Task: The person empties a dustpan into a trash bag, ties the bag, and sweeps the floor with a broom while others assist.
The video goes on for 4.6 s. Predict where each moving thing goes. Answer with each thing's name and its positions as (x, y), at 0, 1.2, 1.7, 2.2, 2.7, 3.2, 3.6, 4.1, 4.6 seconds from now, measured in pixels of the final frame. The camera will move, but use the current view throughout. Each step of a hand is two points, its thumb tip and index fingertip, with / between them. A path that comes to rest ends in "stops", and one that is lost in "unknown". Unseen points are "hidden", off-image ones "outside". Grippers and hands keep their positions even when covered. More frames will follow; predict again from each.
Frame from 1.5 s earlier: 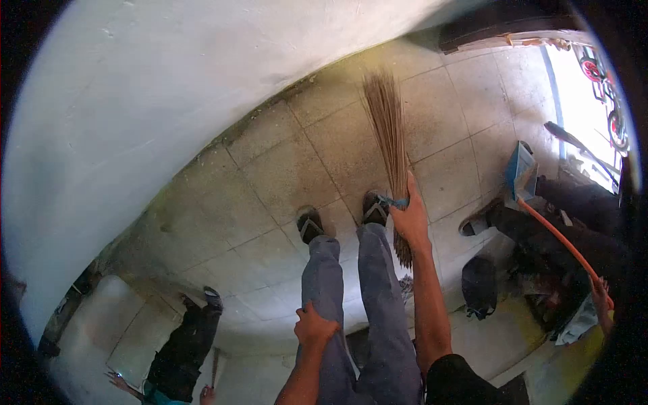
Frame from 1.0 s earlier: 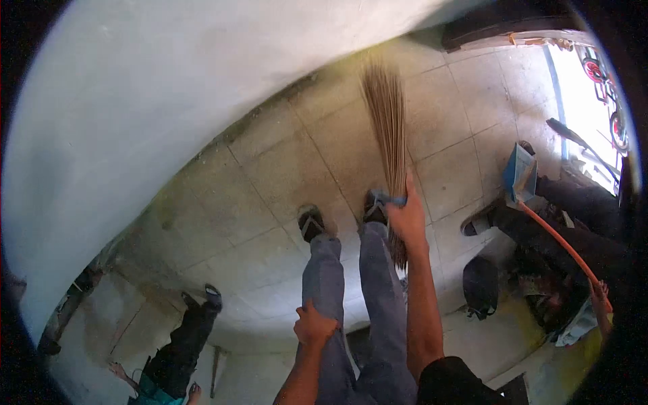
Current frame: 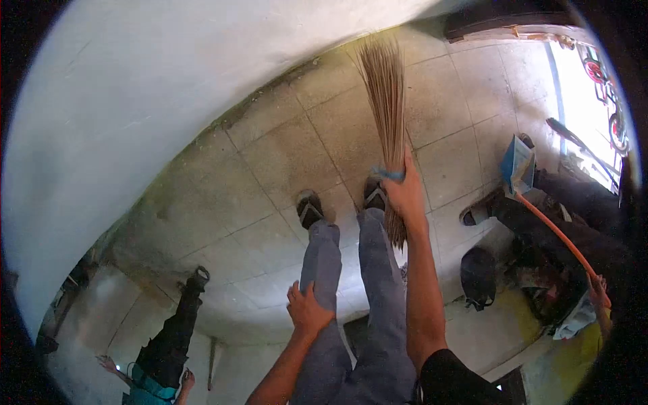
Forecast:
brown stick broom with blue tie: (391, 142) (458, 161) (460, 113) (454, 108) (443, 105) (430, 109) (408, 128) (445, 130) (427, 121)
left hand: (331, 305)/(306, 280) (427, 215)/(399, 193) (466, 113)/(475, 108) (452, 97)/(453, 93) (434, 95)/(437, 87) (415, 102)/(417, 93) (388, 126)/(388, 117) (445, 117)/(445, 114) (416, 100)/(424, 95)
right hand: (387, 173)/(405, 142) (456, 201)/(470, 186) (466, 141)/(473, 129) (471, 141)/(474, 122) (471, 132)/(468, 115) (461, 128)/(456, 113) (439, 137)/(429, 122) (446, 162)/(457, 140) (441, 152)/(440, 123)

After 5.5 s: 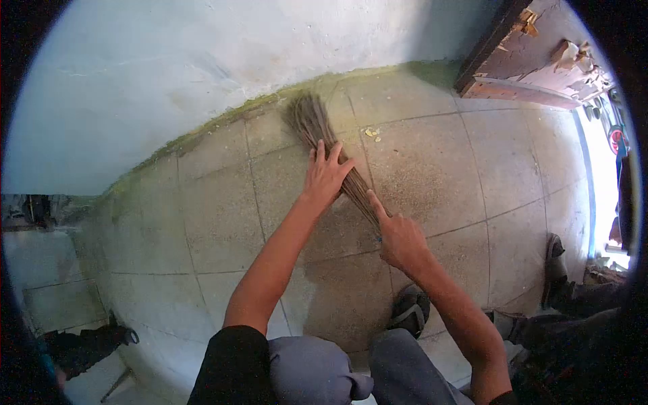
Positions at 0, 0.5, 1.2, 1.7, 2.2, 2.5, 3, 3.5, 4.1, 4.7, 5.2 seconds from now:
brown stick broom with blue tie: (358, 194) (333, 220) (406, 188) (363, 196) (322, 218) (283, 251) (262, 258) (320, 217) (365, 225) (297, 226) (337, 193)
left hand: (338, 174)/(351, 156) (304, 213)/(308, 194) (398, 155)/(411, 151) (342, 169)/(363, 152) (302, 209)/(310, 186) (272, 248)/(277, 227) (250, 252)/(259, 235) (308, 203)/(333, 190) (387, 212)/(392, 205) (291, 202)/(307, 190) (318, 173)/(336, 156)
right hand: (388, 243)/(377, 190) (378, 247)/(349, 209) (415, 236)/(425, 185) (374, 245)/(379, 188) (361, 258)/(338, 214) (340, 291)/(311, 258) (279, 287)/(283, 261) (322, 256)/(340, 237) (346, 260)/(355, 257) (293, 271)/(318, 235) (339, 215)/(349, 193)

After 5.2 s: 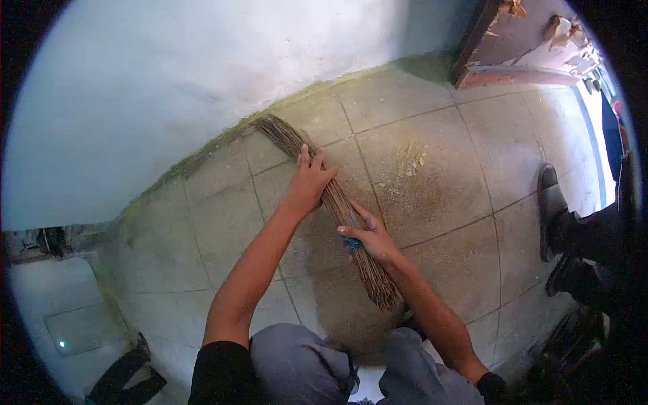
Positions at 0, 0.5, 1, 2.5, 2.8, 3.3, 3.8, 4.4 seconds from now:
brown stick broom with blue tie: (337, 205) (367, 204) (404, 221) (393, 247) (382, 212) (460, 200) (439, 191) (566, 225)
left hand: (317, 185)/(333, 167) (358, 179)/(374, 171) (407, 193)/(420, 193) (378, 222)/(392, 209) (350, 182)/(370, 161) (457, 157)/(468, 154) (324, 284)/(319, 258) (345, 370)/(343, 355)
right hand: (340, 228)/(349, 203) (366, 231)/(378, 209) (398, 253)/(410, 235) (404, 292)/(414, 252) (376, 233)/(383, 199) (457, 220)/(468, 199) (430, 232)/(445, 203) (551, 316)/(587, 235)

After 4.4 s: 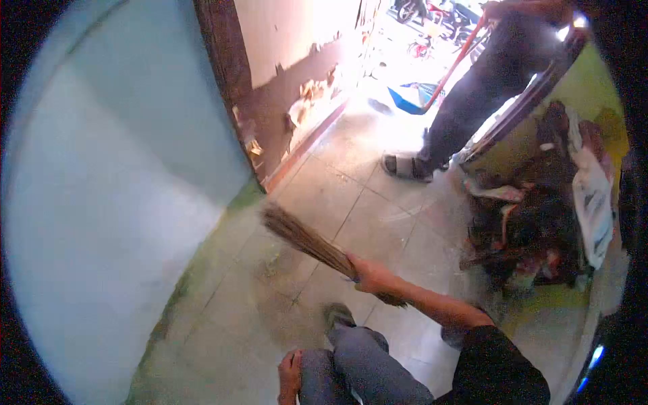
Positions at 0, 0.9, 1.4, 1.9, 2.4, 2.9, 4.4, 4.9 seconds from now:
brown stick broom with blue tie: (329, 255) (498, 360) (499, 325) (491, 351) outside (288, 398) outside (296, 404)
left hand: (301, 351)/(299, 349) outside outside outside outside outside outside outside
right hand: (358, 282)/(347, 246) (486, 395)/(467, 388) (516, 356)/(504, 349) (517, 350)/(511, 341) outside outside outside outside

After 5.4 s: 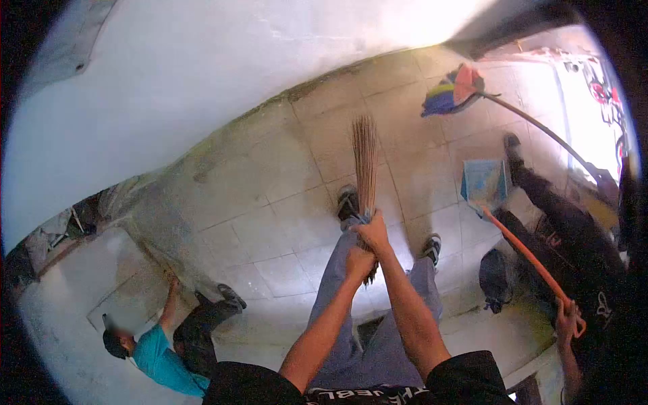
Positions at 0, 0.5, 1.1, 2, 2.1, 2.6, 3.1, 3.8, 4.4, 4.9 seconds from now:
brown stick broom with blue tie: (367, 197) (334, 158) (372, 164) (401, 329) (406, 345) (396, 351) (350, 378) (337, 402) (343, 394) (328, 396)
left hand: (376, 248)/(369, 248) (357, 186)/(359, 189) (382, 196)/(375, 202) (426, 348)/(422, 329) (413, 367)/(409, 345) (326, 365)/(325, 362) (276, 367)/(278, 365) (292, 398)/(295, 389) (271, 375)/(273, 373) (283, 370)/(283, 365)
right hand: (355, 225)/(372, 207) (336, 175)/(339, 148) (363, 175)/(373, 156) (517, 308)/(512, 292) (476, 328)/(475, 316) (404, 364)/(406, 361) (355, 390)/(359, 382) outside (343, 398)/(344, 394) (329, 401)/(331, 396)

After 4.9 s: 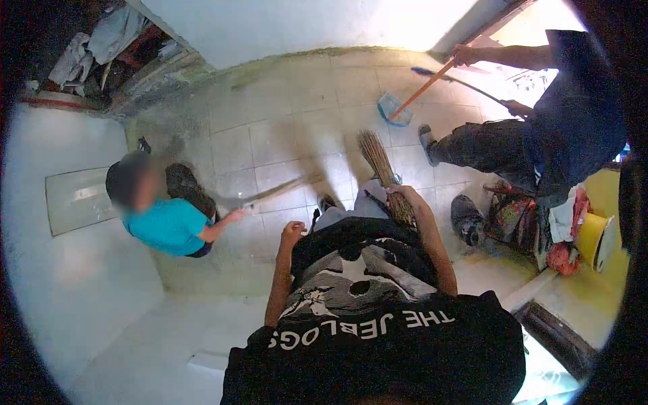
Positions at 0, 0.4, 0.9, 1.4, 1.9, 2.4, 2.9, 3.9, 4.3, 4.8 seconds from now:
brown stick broom with blue tie: (388, 179) (404, 179) (411, 155) (418, 140) (358, 190) (309, 248) (361, 150) (390, 140) (363, 149) (388, 140)
left hand: (302, 222)/(301, 220) (276, 237)/(276, 239) (310, 221)/(311, 222) (393, 251)/(390, 252) (372, 259)/(355, 263) (368, 267)/(353, 266) (368, 260)/(355, 259) (372, 254)/(357, 252) (371, 250)/(356, 248) (371, 247)/(358, 245)
right hand: (389, 187)/(387, 192) (405, 185)/(402, 193) (414, 162)/(412, 169) (430, 143)/(429, 149) (387, 192)/(380, 179) (319, 247)/(315, 240) (368, 160)/(371, 151) (398, 150)/(403, 143) (377, 161)/(380, 153) (396, 152)/(402, 146)

